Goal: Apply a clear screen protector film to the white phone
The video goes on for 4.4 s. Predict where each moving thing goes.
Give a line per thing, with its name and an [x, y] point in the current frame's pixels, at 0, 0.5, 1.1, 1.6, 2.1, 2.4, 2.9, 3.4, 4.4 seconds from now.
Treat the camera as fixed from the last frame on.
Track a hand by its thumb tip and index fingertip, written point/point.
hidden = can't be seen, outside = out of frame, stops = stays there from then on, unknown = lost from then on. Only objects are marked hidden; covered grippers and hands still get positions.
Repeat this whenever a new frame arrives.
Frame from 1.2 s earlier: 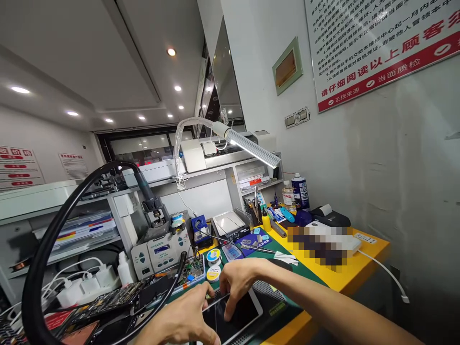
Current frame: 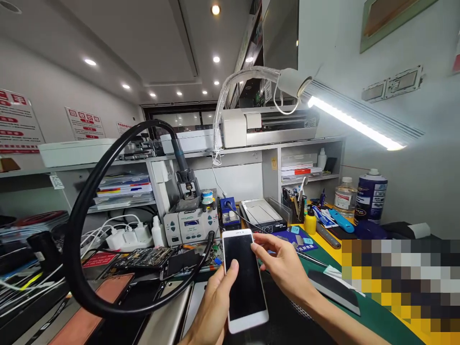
white phone with black screen: [244, 279] [241, 278] [231, 272] [229, 274] [210, 270] [218, 274] [211, 268] [211, 269] [214, 272]
clear plastic screen film: [244, 279] [240, 279] [233, 271] [263, 267] [267, 296] [266, 259] [276, 243] [285, 206] [280, 213]
left hand: [239, 260]/[237, 248] [237, 260]/[242, 254] [216, 246]/[242, 246] [233, 256]/[243, 259] [218, 246]/[230, 246] [227, 250]/[234, 253] [217, 247]/[223, 244] [217, 249]/[226, 247] [221, 251]/[224, 248]
right hand: [252, 243]/[248, 238] [252, 250]/[248, 239] [249, 254]/[247, 251] [266, 236]/[264, 229] [255, 247]/[253, 239] [267, 261]/[255, 252] [292, 239]/[286, 235] [287, 204]/[289, 201] [287, 217]/[290, 214]

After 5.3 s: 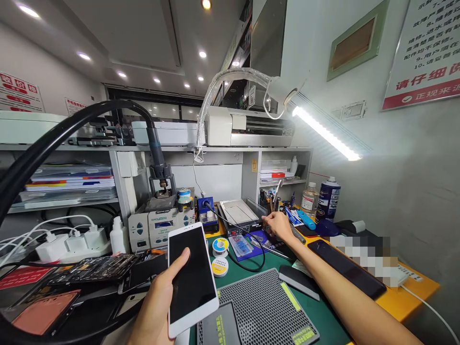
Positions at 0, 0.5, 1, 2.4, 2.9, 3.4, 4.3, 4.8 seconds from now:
white phone with black screen: [192, 278] [198, 288] [207, 304] [243, 331] stops
black-bordered screen protector: hidden hidden [255, 201] [257, 221] [177, 227] [177, 241] [183, 243] [186, 245]
white cleaning wipe: [300, 267] [300, 267] [300, 267] [300, 267] [301, 265] [303, 263] [260, 307] [211, 328]
left hand: [200, 255]/[202, 251] [211, 259]/[212, 266] [221, 272]/[217, 280] [193, 282]/[206, 276] [180, 236]/[180, 236] [175, 241]/[176, 242] [177, 248]/[182, 250] [180, 250]/[183, 251]
right hand: [263, 219]/[266, 217] [249, 230]/[241, 220] [265, 207]/[261, 204] [267, 228]/[260, 225] [279, 231]/[270, 227] [305, 262]/[311, 270] outside/[246, 314] outside/[209, 324]

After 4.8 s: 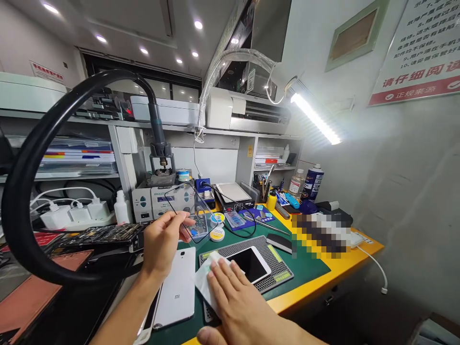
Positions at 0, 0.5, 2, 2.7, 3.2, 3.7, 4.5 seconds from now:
black-bordered screen protector: [191, 211] [192, 211] [191, 212] [196, 213] stops
white cleaning wipe: [210, 277] [218, 263] [254, 270] [263, 266] [250, 251] [231, 261] [242, 252]
left hand: [186, 214]/[189, 216] [187, 213]/[191, 216] [188, 214]/[189, 215] [193, 215]/[193, 217] [194, 218]/[194, 219] [198, 218]/[197, 220] [193, 216]/[195, 220]
right hand: [205, 329]/[211, 269] [205, 302]/[217, 255] [242, 321]/[247, 271] [254, 307]/[257, 265] [236, 294]/[240, 252] [223, 305]/[225, 261] [230, 294]/[241, 253]

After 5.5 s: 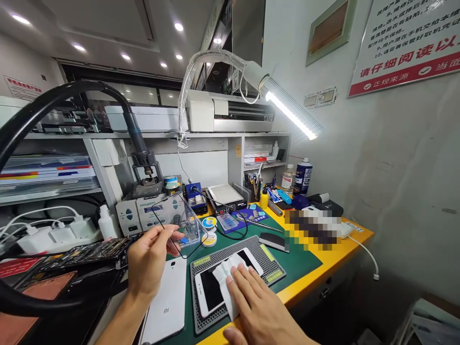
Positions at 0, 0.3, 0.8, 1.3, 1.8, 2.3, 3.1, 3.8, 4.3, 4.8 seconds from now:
black-bordered screen protector: [179, 225] [179, 225] [186, 228] [199, 232] [189, 229] [197, 225] [202, 234] [202, 229] [219, 213] [230, 220]
transparent backing sheet: hidden hidden hidden hidden hidden hidden [189, 243] [191, 242] [150, 248] [148, 249]
white cleaning wipe: [230, 278] [256, 253] [271, 246] hidden hidden hidden hidden hidden hidden hidden
left hand: [175, 226]/[177, 229] [176, 226]/[177, 228] [182, 227]/[184, 230] [190, 228]/[196, 234] [175, 222]/[179, 223] [175, 224]/[178, 224] [167, 231]/[171, 231] [179, 225]/[180, 235] [133, 222]/[137, 224] [136, 231]/[131, 226]
right hand: [226, 329]/[224, 279] [257, 277]/[255, 246] [277, 234]/[272, 228] [212, 239]/[214, 245] [211, 238]/[215, 249] [220, 219]/[223, 228] [210, 240]/[215, 246] [217, 217]/[218, 228] [234, 205]/[232, 210] [231, 212]/[230, 218]

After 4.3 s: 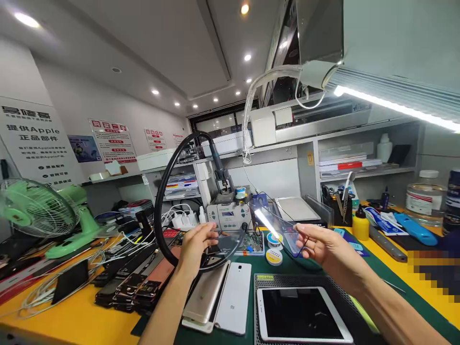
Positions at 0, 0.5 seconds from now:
black-bordered screen protector: [279, 231] [293, 244]
right hand: [297, 227]/[295, 231] [293, 234]/[293, 240]

